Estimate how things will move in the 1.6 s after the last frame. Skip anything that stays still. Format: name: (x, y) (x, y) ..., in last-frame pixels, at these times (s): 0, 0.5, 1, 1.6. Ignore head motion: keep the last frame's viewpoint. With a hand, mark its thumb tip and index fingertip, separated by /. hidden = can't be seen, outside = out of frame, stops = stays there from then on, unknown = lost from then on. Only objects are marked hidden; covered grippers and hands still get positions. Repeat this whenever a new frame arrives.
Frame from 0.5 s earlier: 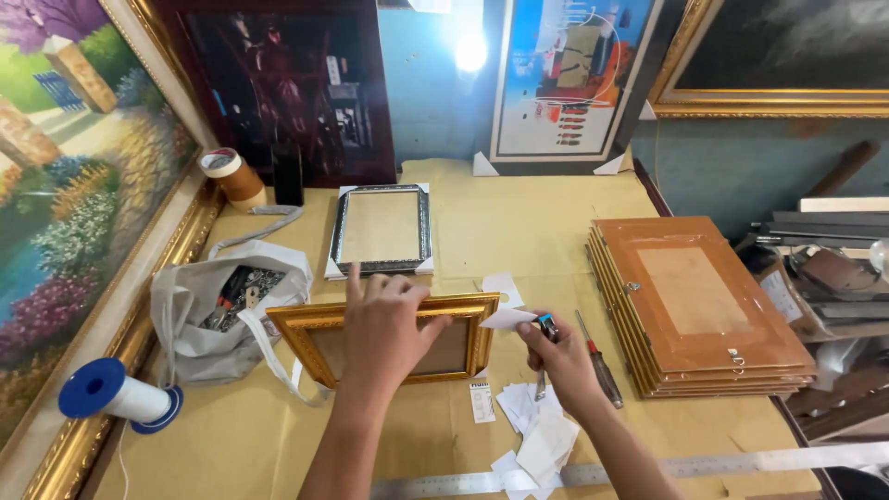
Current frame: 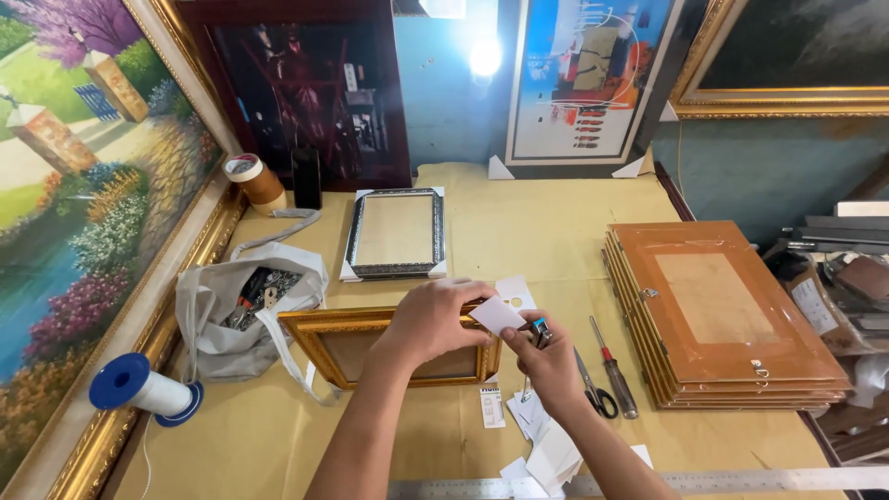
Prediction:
left hand: (490, 338)/(493, 299) (501, 317)/(489, 300) (498, 315)/(481, 296) (495, 328)/(497, 300)
right hand: (506, 330)/(513, 325) (502, 318)/(523, 313) (511, 313)/(518, 299) (505, 333)/(525, 300)

